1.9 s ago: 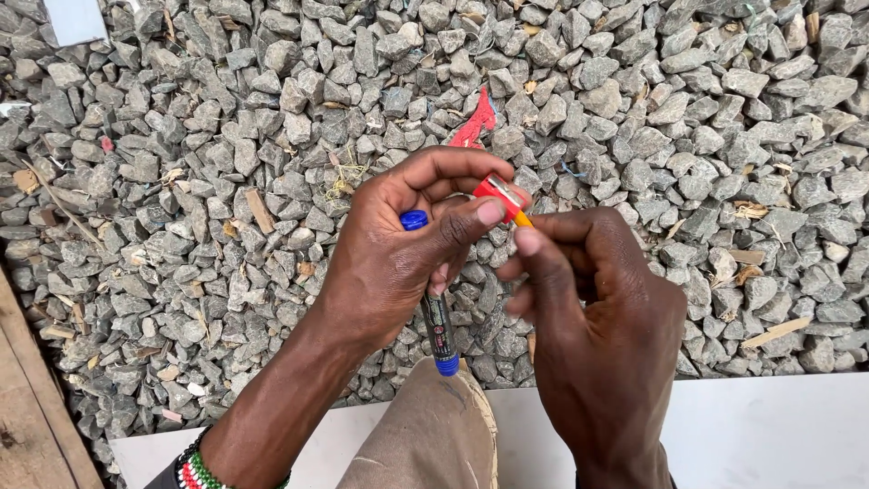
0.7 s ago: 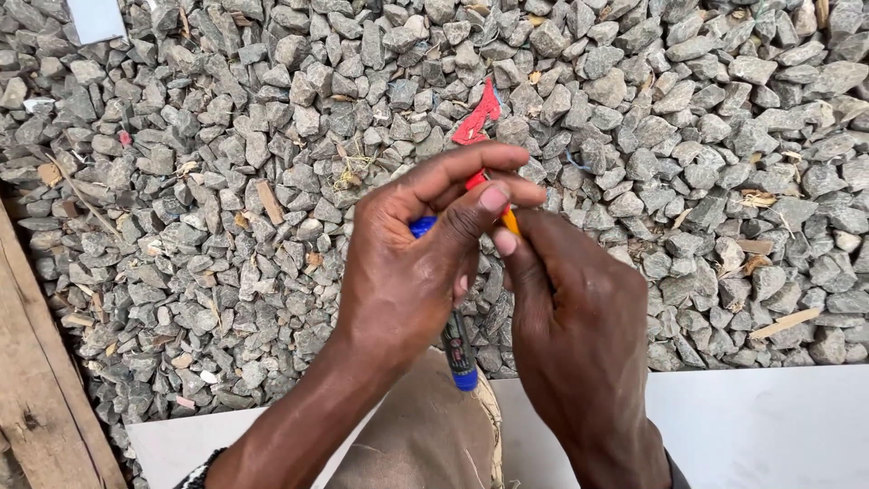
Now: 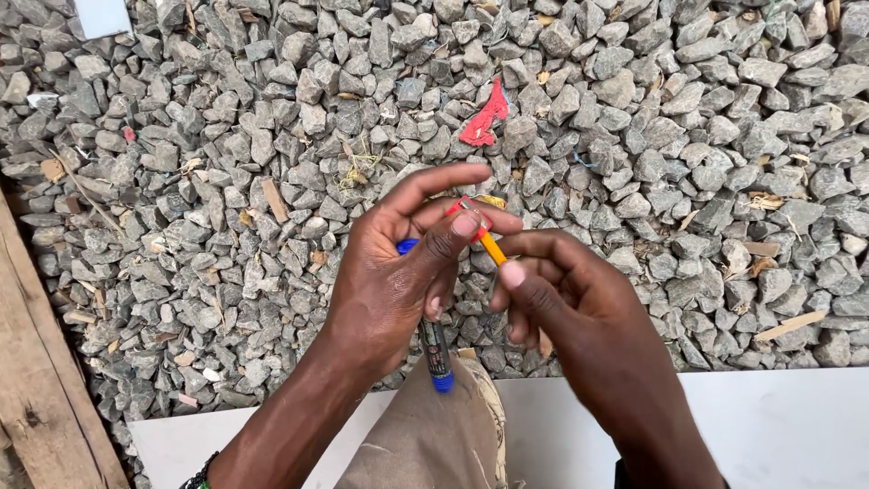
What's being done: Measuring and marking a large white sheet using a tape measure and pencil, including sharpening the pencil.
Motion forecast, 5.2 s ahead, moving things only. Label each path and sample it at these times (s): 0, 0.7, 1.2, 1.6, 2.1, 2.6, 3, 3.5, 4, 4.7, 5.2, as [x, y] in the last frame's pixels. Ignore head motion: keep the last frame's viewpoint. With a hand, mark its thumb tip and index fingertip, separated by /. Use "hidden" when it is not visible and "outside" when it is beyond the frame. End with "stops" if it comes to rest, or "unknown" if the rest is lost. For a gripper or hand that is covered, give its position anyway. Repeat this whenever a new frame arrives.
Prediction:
short yellow pencil: [494, 251] [515, 283] [508, 277] [502, 271] [518, 267] [557, 246] [531, 236] [562, 239] [555, 227] [549, 212] [505, 226]
red pencil sharpener: [467, 219] [505, 231] [492, 234] [494, 234] [446, 162] [471, 204] [476, 220] [494, 229] [487, 219] [481, 219] [468, 198]
black marker with blue cap: [428, 323] [446, 327] [442, 327] [440, 329] [428, 298] [439, 318] [432, 312] [442, 308] [436, 298] [431, 297] [425, 301]
left hand: [477, 215]/[489, 184] [501, 225]/[528, 203] [485, 229]/[510, 206] [489, 226]/[525, 205] [432, 161]/[461, 134] [455, 185]/[502, 167] [471, 210]/[499, 192] [489, 210]/[517, 198] [485, 203]/[513, 194] [476, 189]/[506, 201] [452, 175]/[466, 204]
right hand: [504, 273]/[483, 264] [523, 283]/[495, 308] [489, 301]/[497, 289] [505, 287]/[478, 300] [519, 291]/[483, 301] [548, 269]/[524, 261] [519, 252]/[505, 231] [523, 239]/[529, 249] [498, 234]/[516, 229] [554, 223]/[521, 216] [504, 247]/[510, 231]

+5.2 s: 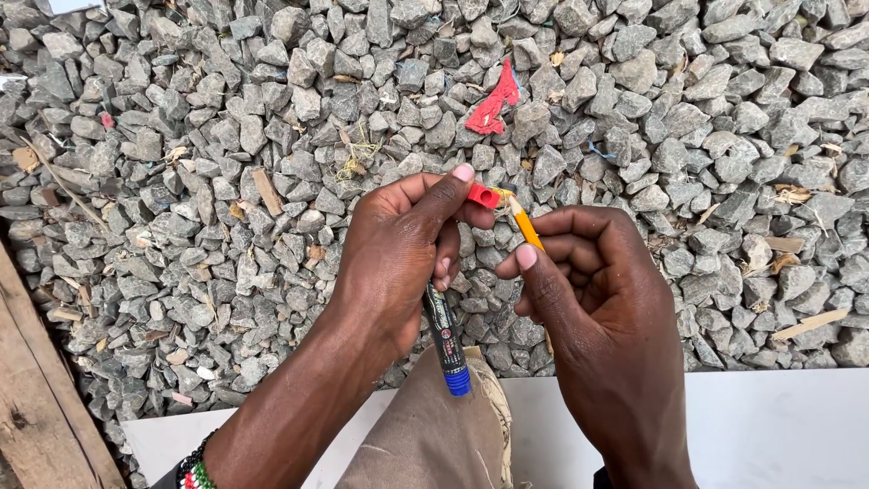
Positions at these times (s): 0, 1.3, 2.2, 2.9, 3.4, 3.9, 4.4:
short yellow pencil: [527, 228] [552, 251] [536, 261] [524, 268] [529, 275] [529, 257] [529, 285]
red pencil sharpener: [483, 196] [525, 217] [503, 226] [504, 241] [513, 242] [502, 219] [514, 243]
black marker with blue cap: [437, 310] [465, 305] [446, 313] [437, 320] [449, 318] stops
left hand: [467, 170]/[482, 202] [531, 228]/[545, 212] [505, 228]/[518, 218] [508, 246]/[521, 235] [517, 250]/[535, 236] [509, 222]/[521, 210] [517, 250]/[532, 236]
right hand: [526, 252]/[532, 233] [556, 259]/[542, 254] [521, 270]/[514, 262] [534, 275]/[493, 294] [545, 277]/[519, 316] [525, 270]/[517, 265] [538, 284]/[519, 321]

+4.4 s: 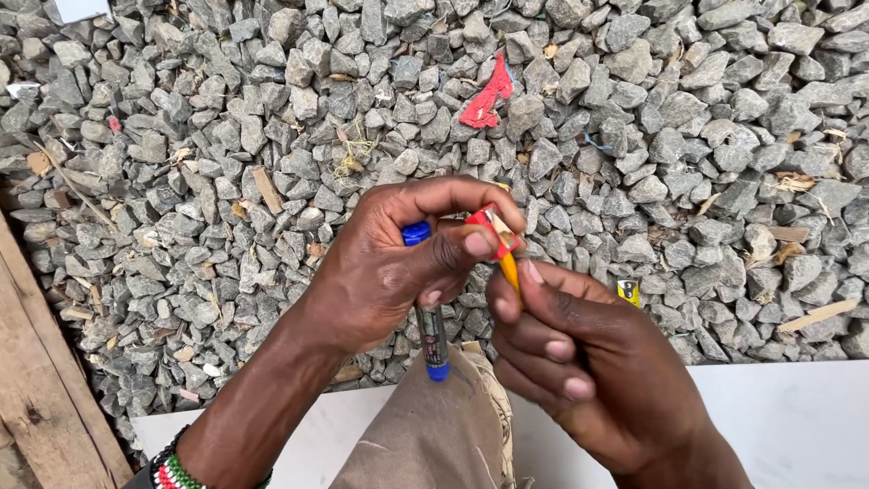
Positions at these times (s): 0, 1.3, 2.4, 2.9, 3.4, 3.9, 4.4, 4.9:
short yellow pencil: [512, 274] [526, 278] [540, 254] [538, 266] [546, 225] [523, 229] [554, 238] [561, 236]
red pencil sharpener: [494, 232] [515, 238] [517, 221] [521, 224] [529, 200] [504, 195] [543, 202] [550, 206]
black marker with blue cap: [428, 310] [447, 322] [458, 309] [455, 301] [472, 295] [449, 284] [477, 291] [483, 294]
left hand: [495, 238]/[514, 225] [517, 236]/[540, 227] [512, 219]/[521, 208] [519, 217]/[545, 207] [532, 199]/[544, 186] [508, 194]/[527, 188] [545, 202]/[564, 192] [557, 203]/[569, 189]
right hand: [521, 273]/[502, 311] [538, 278]/[540, 333] [521, 260]/[513, 261] [554, 250]/[514, 277] [552, 228]/[530, 280] [535, 246]/[514, 264] [566, 242]/[544, 296] [563, 249]/[537, 286]

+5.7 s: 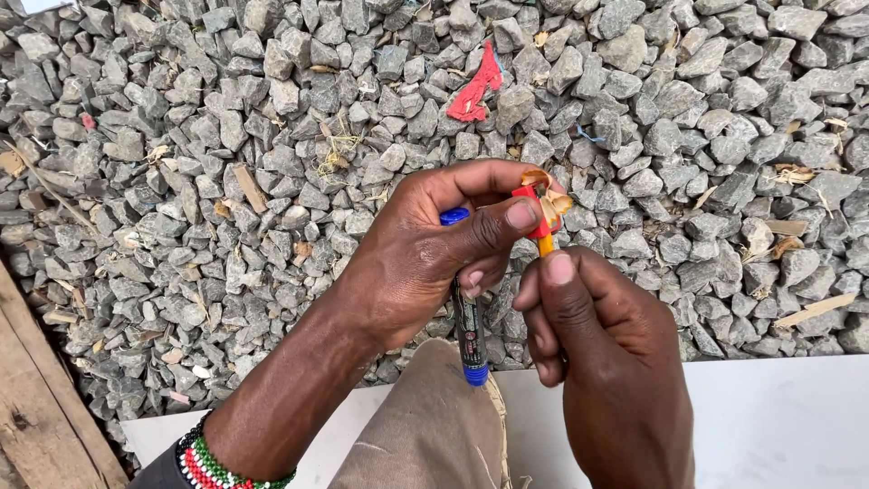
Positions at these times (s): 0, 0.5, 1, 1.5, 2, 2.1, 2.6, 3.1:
short yellow pencil: [546, 246] [550, 248] [551, 263] [553, 253] [548, 245] [547, 248] [564, 240] [672, 248]
red pencil sharpener: [536, 211] [531, 204] [539, 218] [536, 213] [531, 203] [528, 183] [528, 181] [521, 186]
black marker with blue cap: [467, 300] [467, 298] [472, 305] [470, 300] [462, 294] [464, 289] [452, 279] [441, 283]
left hand: [531, 211]/[556, 202] [531, 200]/[547, 191] [531, 210]/[565, 204] [527, 206]/[565, 192] [524, 192]/[566, 181] [517, 182]/[556, 166] [528, 175]/[568, 146] [525, 182]/[555, 148]
right hand: [550, 263]/[519, 315] [568, 250]/[519, 294] [565, 258]/[568, 325] [568, 247]/[554, 315] [569, 248]/[522, 285] [567, 253]/[523, 294] [582, 254]/[535, 276] [651, 261]/[612, 248]

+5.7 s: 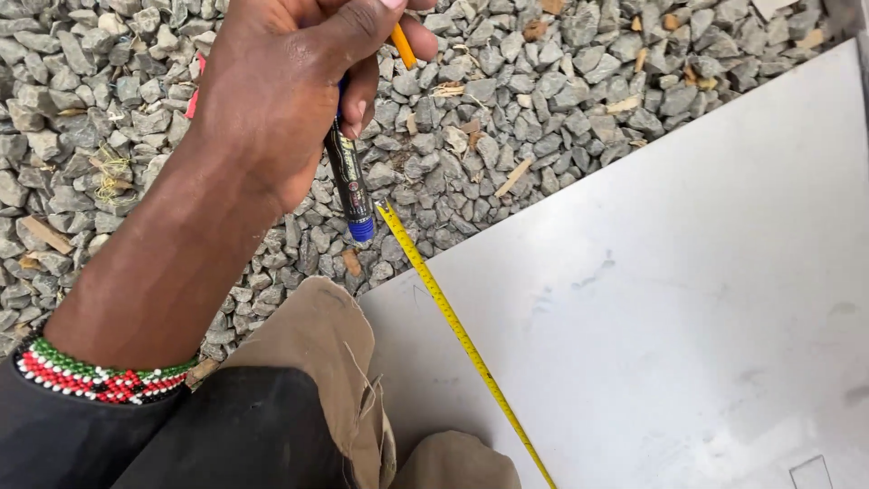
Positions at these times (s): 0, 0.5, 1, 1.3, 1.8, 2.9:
short yellow pencil: [402, 45] [564, 258] [566, 341] [581, 396] [493, 472] [409, 363]
black marker with blue cap: [344, 156] [430, 291] [467, 314] [501, 352] [411, 423] [374, 257]
yellow tape measure: hidden hidden [519, 430] [519, 430] [519, 430] [521, 384]
left hand: outside [613, 230]/[599, 240] [567, 335]/[566, 337] [580, 388]/[581, 395] [501, 463]/[492, 472] [419, 301]/[430, 297]

